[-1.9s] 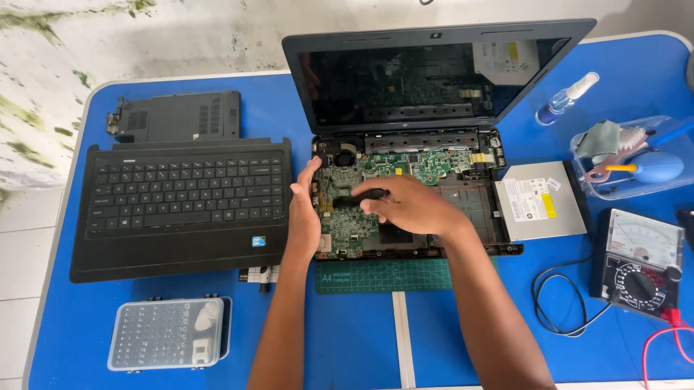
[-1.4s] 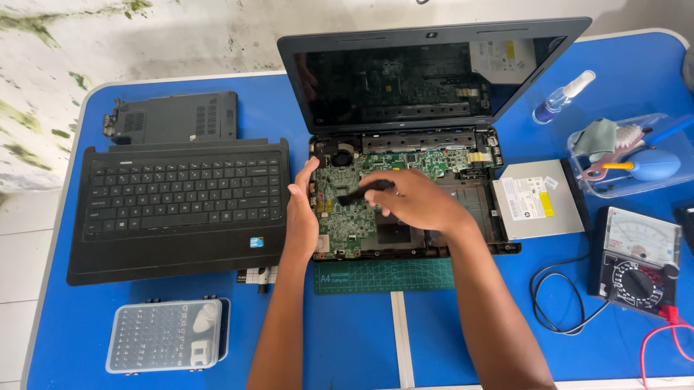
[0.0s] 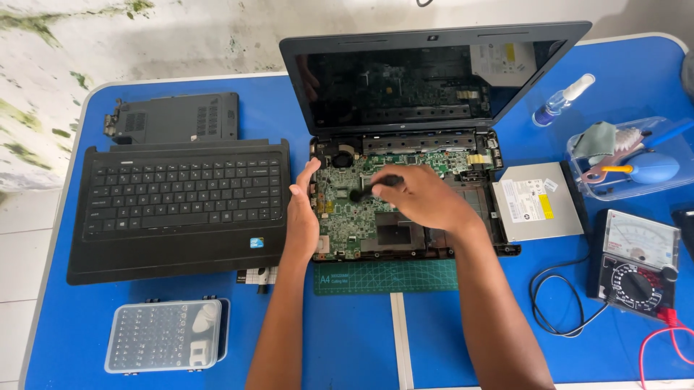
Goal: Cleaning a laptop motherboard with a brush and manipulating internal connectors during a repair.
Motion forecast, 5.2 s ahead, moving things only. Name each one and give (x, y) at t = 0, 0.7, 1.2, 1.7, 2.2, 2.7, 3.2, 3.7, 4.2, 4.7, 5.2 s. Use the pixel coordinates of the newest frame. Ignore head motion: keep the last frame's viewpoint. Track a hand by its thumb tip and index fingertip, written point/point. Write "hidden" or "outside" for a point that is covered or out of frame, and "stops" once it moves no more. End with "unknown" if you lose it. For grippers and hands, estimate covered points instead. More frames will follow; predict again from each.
black cleaning brush: (374, 187) (366, 190) (356, 191) (347, 189) (346, 178) (344, 198) (353, 188) (350, 197) (348, 195) (351, 178) (348, 184)
right hand: (379, 191)/(368, 182) (377, 192)/(364, 185) (360, 191)/(354, 188) (346, 194)/(339, 187) (350, 183)/(344, 173) (348, 199)/(342, 198) (356, 194)/(349, 191) (356, 199)/(352, 200) (348, 198)/(343, 195) (349, 180)/(344, 172) (343, 182)/(348, 176)

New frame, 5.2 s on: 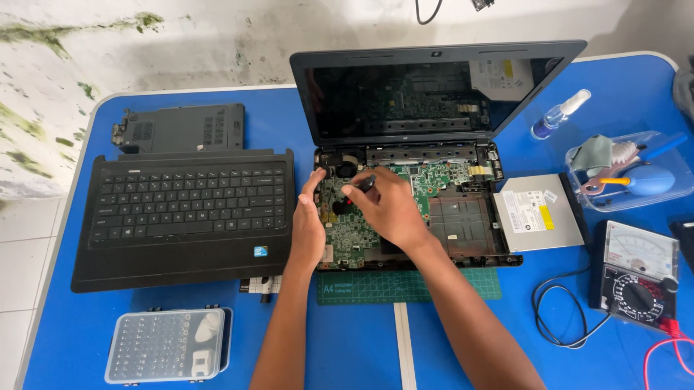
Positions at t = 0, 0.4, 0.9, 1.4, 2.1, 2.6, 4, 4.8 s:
black cleaning brush: (352, 194) (341, 191) (341, 203) (347, 188) (343, 187) (341, 191) (346, 179) (348, 173)
left hand: (298, 194)/(324, 171) (299, 194)/(312, 168) (299, 194)/(313, 167) (298, 193)/(310, 167) (300, 190)/(315, 167) stops
right hand: (348, 191)/(353, 186) (342, 196)/(339, 187) (344, 205)/(337, 206) (346, 197)/(336, 185) (346, 197)/(336, 181) (343, 201)/(328, 182) (353, 194)/(347, 178) (351, 184)/(350, 172)

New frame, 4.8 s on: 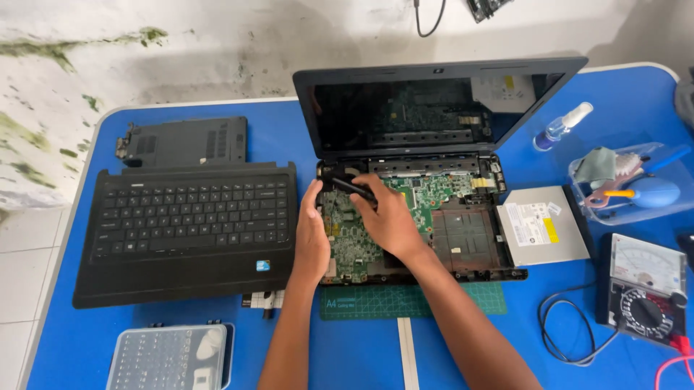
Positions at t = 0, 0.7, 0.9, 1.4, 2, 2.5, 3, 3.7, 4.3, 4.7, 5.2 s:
black cleaning brush: (350, 187) (348, 190) (350, 185) (355, 183) (361, 182) (352, 193) (356, 188) (364, 187) (371, 201) (375, 192) (373, 193)
right hand: (354, 199)/(352, 187) (354, 205)/(350, 189) (358, 202)/(352, 187) (361, 198)/(358, 184) (366, 195)/(363, 182) (358, 201)/(354, 189) (362, 202)/(355, 186) (368, 195)/(364, 190) (379, 197)/(375, 204) (381, 188)/(376, 191) (381, 191)/(375, 194)

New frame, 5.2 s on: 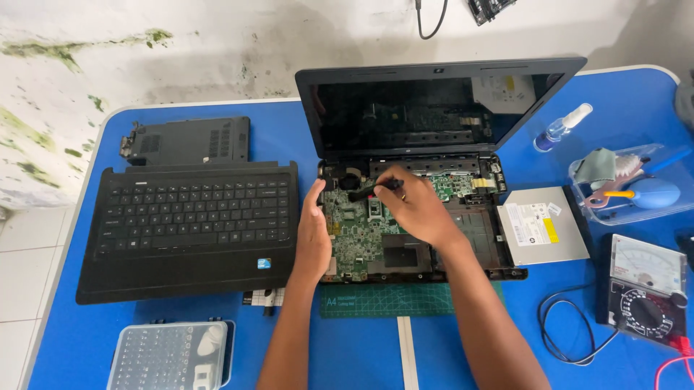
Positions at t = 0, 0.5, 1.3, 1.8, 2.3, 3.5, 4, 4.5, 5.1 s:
black cleaning brush: (374, 191) (372, 202) (373, 197) (375, 196) (378, 217) (378, 219) (379, 212) (381, 210) (383, 208)
left hand: (312, 206)/(324, 180) (312, 207)/(324, 181) (310, 207)/(324, 181) (311, 206)/(324, 181) (310, 206)/(324, 181) (312, 206)/(325, 182) (310, 206)/(325, 182) (312, 205)/(326, 181) (344, 214)/(340, 190)
right hand: (382, 189)/(376, 192) (384, 195)/(377, 204) (380, 194)/(374, 201) (384, 197)/(376, 199) (380, 207)/(376, 217) (375, 205)/(377, 217) (369, 214)/(373, 217) stops

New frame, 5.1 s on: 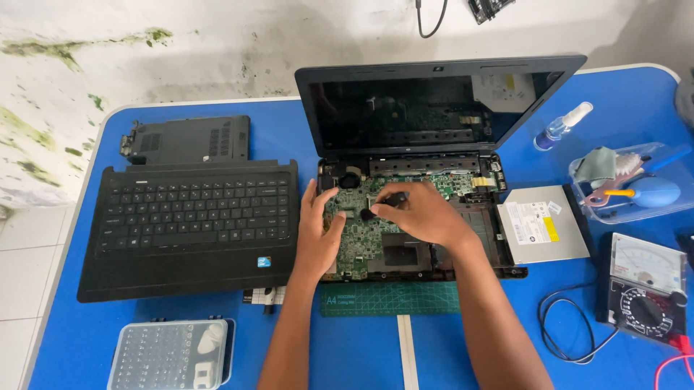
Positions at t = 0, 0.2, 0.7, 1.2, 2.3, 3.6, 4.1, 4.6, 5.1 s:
black cleaning brush: (383, 206) (383, 215) (386, 204) (386, 215) (389, 205) (387, 181) (389, 181) (381, 188) (384, 188)
left hand: (344, 212)/(340, 188) (342, 217)/(342, 190) (341, 220)/(345, 195) (343, 220)/(349, 195) (346, 222)/(356, 209) (346, 224)/(353, 204) stops
right hand: (371, 212)/(375, 213) (372, 222)/(372, 220) (377, 206)/(376, 207) (375, 221)/(380, 223) (379, 212)/(380, 211) (388, 186)/(380, 175) (390, 186)/(382, 175) (381, 192)/(373, 180) (383, 190)/(375, 182)

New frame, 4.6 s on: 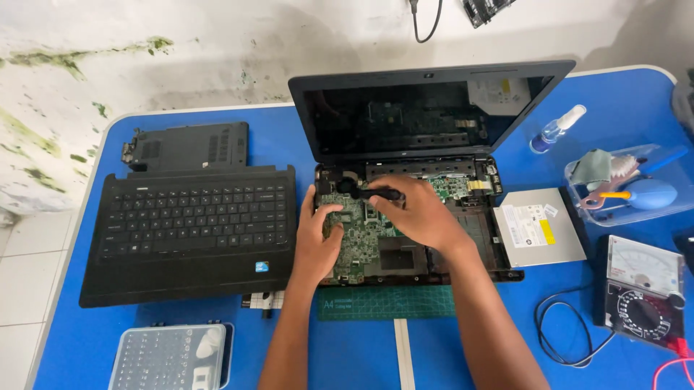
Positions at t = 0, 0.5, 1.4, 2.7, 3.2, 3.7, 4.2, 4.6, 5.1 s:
black cleaning brush: (375, 194) (378, 193) (370, 208) (346, 197) (344, 198) (344, 195) (349, 190) (361, 186) (382, 180)
left hand: (339, 226)/(345, 208) (341, 227)/(348, 208) (339, 225)/(342, 202) (337, 221)/(310, 186) (335, 222)/(307, 186) (336, 223)/(310, 186) (336, 222)/(316, 185) (338, 222)/(320, 186) (339, 223)/(322, 187)
right hand: (375, 197)/(367, 186) (377, 196)/(369, 188) (370, 210)/(360, 209) (344, 206)/(336, 186) (345, 207)/(338, 189) (349, 210)/(339, 191) (347, 204)/(344, 185) (361, 196)/(360, 186) (377, 191)/(375, 173)

